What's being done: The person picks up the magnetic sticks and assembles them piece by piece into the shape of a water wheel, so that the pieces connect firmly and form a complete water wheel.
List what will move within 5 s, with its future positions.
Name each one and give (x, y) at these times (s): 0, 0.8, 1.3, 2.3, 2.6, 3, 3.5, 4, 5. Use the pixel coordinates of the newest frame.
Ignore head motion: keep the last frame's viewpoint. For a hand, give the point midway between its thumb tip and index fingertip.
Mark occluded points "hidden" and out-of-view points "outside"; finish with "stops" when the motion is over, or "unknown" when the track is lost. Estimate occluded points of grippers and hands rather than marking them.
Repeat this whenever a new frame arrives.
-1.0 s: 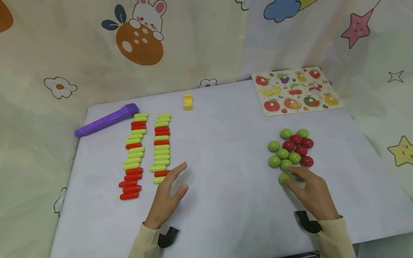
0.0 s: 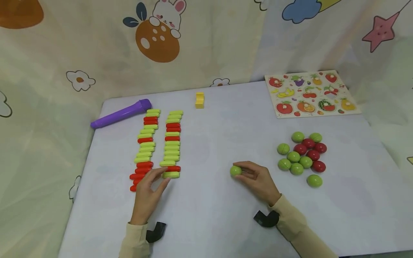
green magnetic ball: (236, 171) (232, 174) (228, 175) (226, 176) (225, 178) (223, 179) (224, 179) (223, 179) (219, 172)
lime green magnetic stick: (171, 175) (184, 179) (206, 176) (213, 180) (212, 185) (212, 188) (215, 192) (218, 195) (225, 186)
red magnetic stick: (174, 169) (174, 169) (174, 169) (174, 171) (183, 173) (203, 178) (209, 185) (208, 179) (208, 184)
left hand: (169, 176) (185, 183) (206, 178) (175, 172) (184, 175) (204, 181) (211, 186) (209, 180) (212, 183)
right hand: (237, 172) (233, 175) (228, 176) (227, 178) (225, 180) (224, 182) (225, 181) (224, 181) (228, 187)

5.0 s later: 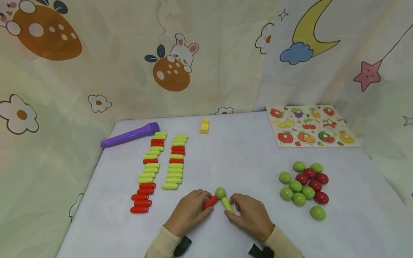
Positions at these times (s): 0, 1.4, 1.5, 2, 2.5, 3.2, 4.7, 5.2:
lime green magnetic stick: (227, 206) (229, 203) (229, 202) (233, 197) (233, 197) (233, 196) (224, 184) (221, 184)
red magnetic stick: (210, 203) (213, 210) (214, 209) (223, 213) (223, 213) (229, 213) (232, 199) (232, 199)
lime green magnetic stick: (170, 186) (205, 197) (205, 198) (209, 206) (209, 206) (214, 212) (222, 211) (224, 212)
lime green magnetic stick: (174, 181) (174, 181) (174, 181) (174, 181) (175, 180) (202, 198) (209, 208) (210, 211)
lime green magnetic stick: (175, 176) (175, 176) (175, 176) (175, 176) (175, 176) (175, 176) (178, 180) (198, 197)
left hand: (213, 205) (207, 200) (207, 200) (211, 205) (176, 185) (203, 201) (178, 184) (198, 201)
right hand: (229, 210) (232, 207) (232, 207) (235, 201) (236, 199) (236, 198) (233, 204) (234, 203)

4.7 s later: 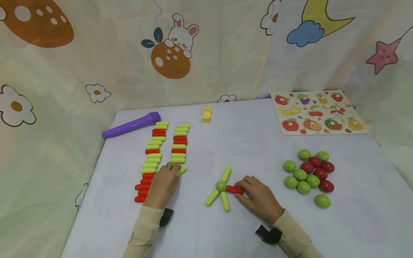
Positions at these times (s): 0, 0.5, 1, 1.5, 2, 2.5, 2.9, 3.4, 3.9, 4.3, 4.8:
lime green magnetic stick: (226, 174) (224, 174) (222, 176) (218, 176) (213, 180) (213, 181) (213, 181) (213, 180) (209, 181) (205, 181) hidden
red magnetic stick: (235, 190) (235, 189) (234, 189) (233, 182) (229, 178) (229, 178) (229, 178) (229, 178) (224, 175) (213, 171) (215, 172)
lime green magnetic stick: (225, 201) (227, 202) (229, 203) (234, 197) (237, 192) (237, 191) (238, 191) (237, 192) (233, 187) (226, 177) (227, 177)
lime green magnetic stick: (212, 198) (213, 201) (215, 204) (222, 205) (231, 204) (231, 204) (231, 204) (230, 203) (229, 200) (229, 189) (230, 190)
lime green magnetic stick: (181, 171) (201, 188) (208, 190) (209, 195) (215, 202) (215, 203) (215, 203) (215, 202) (214, 202) (217, 199) (219, 200)
lime green magnetic stick: (178, 161) (178, 161) (178, 161) (178, 161) (179, 160) (182, 166) (202, 189) (210, 191) (207, 192) hidden hidden
left hand: (181, 175) (201, 191) (208, 193) (211, 199) (179, 169) (183, 170) (201, 191) (211, 194) (208, 195) (215, 189) (220, 189)
right hand: (236, 194) (237, 193) (236, 192) (236, 199) (237, 196) (237, 196) (237, 196) (237, 196) (250, 183) (252, 182) (241, 185)

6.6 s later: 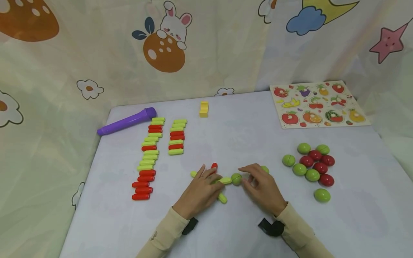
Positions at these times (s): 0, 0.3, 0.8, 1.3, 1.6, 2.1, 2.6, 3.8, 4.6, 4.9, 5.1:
green magnetic ball: (236, 179) (237, 179) (240, 195) (238, 205) (238, 205) (231, 208) (220, 220) (218, 222) stops
green magnetic ball: (264, 170) (266, 171) (259, 171) (245, 178) (241, 179) (238, 180) (239, 199) (239, 203) (241, 208) stops
green magnetic ball: (288, 161) (288, 161) (288, 161) (288, 161) (288, 161) (288, 161) (287, 160) (241, 175) stops
lime green magnetic stick: hidden hidden hidden hidden (210, 166) (211, 166) (218, 172) (223, 179) (226, 184) stops
red magnetic stick: (214, 166) (214, 168) (221, 175) (227, 181) (227, 181) (226, 182) (227, 194) (226, 196) stops
lime green magnetic stick: (225, 181) (224, 181) (226, 191) (226, 195) (227, 196) (222, 197) (216, 205) stops
lime green magnetic stick: (222, 198) (220, 196) (217, 203) (213, 204) (213, 206) (207, 205) hidden hidden (204, 203) (203, 203) (203, 198)
lime green magnetic stick: (194, 174) hidden hidden hidden hidden hidden hidden hidden (211, 179) (209, 178) (209, 176)
left hand: (224, 190) (218, 182) (222, 187) (224, 183) (225, 185) (224, 186) (224, 194) (223, 182) (219, 179) (213, 187) (216, 194)
right hand: (243, 175) (262, 166) (256, 172) (245, 180) (242, 182) (245, 178) (286, 158) (243, 177) (257, 171) (301, 176) (329, 190)

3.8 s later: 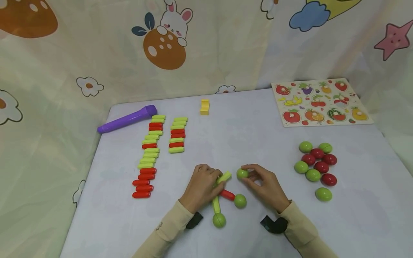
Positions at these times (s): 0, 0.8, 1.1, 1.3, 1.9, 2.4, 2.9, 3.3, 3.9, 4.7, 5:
green magnetic ball: (219, 221) (219, 224) (220, 224) (220, 224) (205, 217) (194, 202) (184, 189) (184, 191) (184, 190) hidden hidden
green magnetic ball: (240, 201) (242, 207) (242, 206) (241, 206) (232, 212) (196, 212) (199, 214) (201, 214) (201, 214) (199, 213) (196, 202)
green magnetic ball: (242, 174) (239, 176) (239, 176) (239, 176) (241, 183) (221, 216) (223, 215) (222, 215) stops
green magnetic ball: (323, 194) (323, 194) (322, 194) (321, 194) (289, 180) (245, 172) (239, 178) (240, 179) (242, 183) (244, 190) (244, 190)
green magnetic ball: (301, 167) (301, 167) (301, 167) (301, 167) (301, 167) (301, 167) (301, 167) (301, 167) (301, 167) (279, 160) (270, 161)
green magnetic ball: (313, 176) (313, 176) (313, 176) (313, 176) (313, 176) (313, 176) (313, 176) (313, 176) (313, 176) (304, 168) (302, 167)
lime green magnetic stick: (224, 178) (227, 183) (227, 183) (227, 183) (227, 185) (217, 199) stops
red magnetic stick: (227, 195) (228, 197) (228, 197) (228, 197) (222, 199) (206, 198) hidden hidden hidden hidden (208, 196)
lime green magnetic stick: (216, 205) (217, 206) (217, 206) (217, 207) (209, 203) hidden hidden hidden hidden hidden (204, 186)
lime green magnetic stick: hidden (204, 202) (204, 202) (204, 197) (203, 181) (203, 169) (203, 168) hidden hidden hidden (209, 174)
lime green magnetic stick: hidden hidden hidden hidden (203, 174) (220, 173) (221, 171) (220, 170) (220, 170) (224, 174) (223, 175)
lime green magnetic stick: hidden (212, 178) (210, 176) (209, 174) (214, 171) (226, 183) (227, 181) (227, 183) (228, 183) (230, 188) (230, 187)
left hand: (224, 181) (220, 178) (214, 186) (217, 193) (218, 188) (215, 188) (225, 186) (224, 184) (225, 185) (221, 187) (209, 200)
right hand: (244, 176) (258, 170) (302, 175) (330, 189) (291, 184) (248, 174) (242, 180) (242, 180) (243, 184) (282, 163) (270, 164)

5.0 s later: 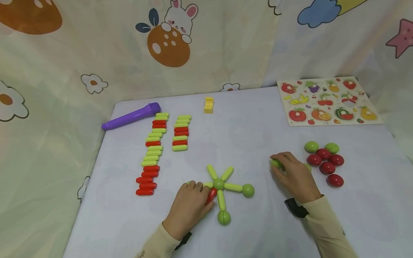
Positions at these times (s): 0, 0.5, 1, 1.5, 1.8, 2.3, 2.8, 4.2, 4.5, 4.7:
green magnetic ball: (219, 184) (217, 180) (217, 172) (216, 175) (217, 175) hidden hidden hidden hidden hidden
green magnetic ball: hidden (194, 166) (202, 152) (206, 152) (206, 151) (206, 151) (207, 151) (227, 154) stops
green magnetic ball: (199, 201) (195, 184) (191, 168) (191, 165) (191, 165) (191, 164) (192, 164) (207, 155) stops
green magnetic ball: (224, 217) (205, 208) (197, 198) (189, 188) (188, 187) (190, 189) (190, 188) (192, 172) stops
green magnetic ball: (248, 190) (240, 203) (229, 202) (221, 206) (220, 207) (220, 208) (220, 208) (208, 209) stops
green magnetic ball: (277, 164) (267, 168) (261, 171) (258, 173) (254, 176) (251, 180) (246, 180) (239, 205) stops
green magnetic ball: (308, 168) (297, 164) (297, 164) (297, 164) (297, 164) (297, 164) (297, 164) (253, 176) stops
lime green magnetic stick: (221, 200) (211, 194) (210, 186) (208, 178) (204, 180) (196, 184) (197, 183) hidden hidden hidden
red magnetic stick: (212, 196) (206, 183) (203, 170) (203, 169) (202, 168) (201, 169) (201, 169) (210, 161) stops
lime green magnetic stick: (208, 185) (205, 173) (209, 161) (211, 162) (211, 162) (210, 161) (210, 161) (224, 164) stops
lime green magnetic stick: (212, 173) (219, 168) (223, 162) (225, 165) (225, 166) (226, 165) (226, 166) (233, 178) stops
lime green magnetic stick: (226, 174) (230, 176) (231, 175) (230, 180) (230, 182) (233, 181) (233, 180) (229, 195) stops
lime green magnetic stick: (234, 187) (228, 191) (225, 189) (219, 187) hidden hidden hidden (212, 200) stops
left hand: (212, 199) (204, 185) (222, 189) (221, 197) (226, 187) (230, 182) stops
right hand: (274, 164) (263, 169) (257, 173) (254, 176) (250, 181) (248, 184) (246, 183) (252, 178) stops

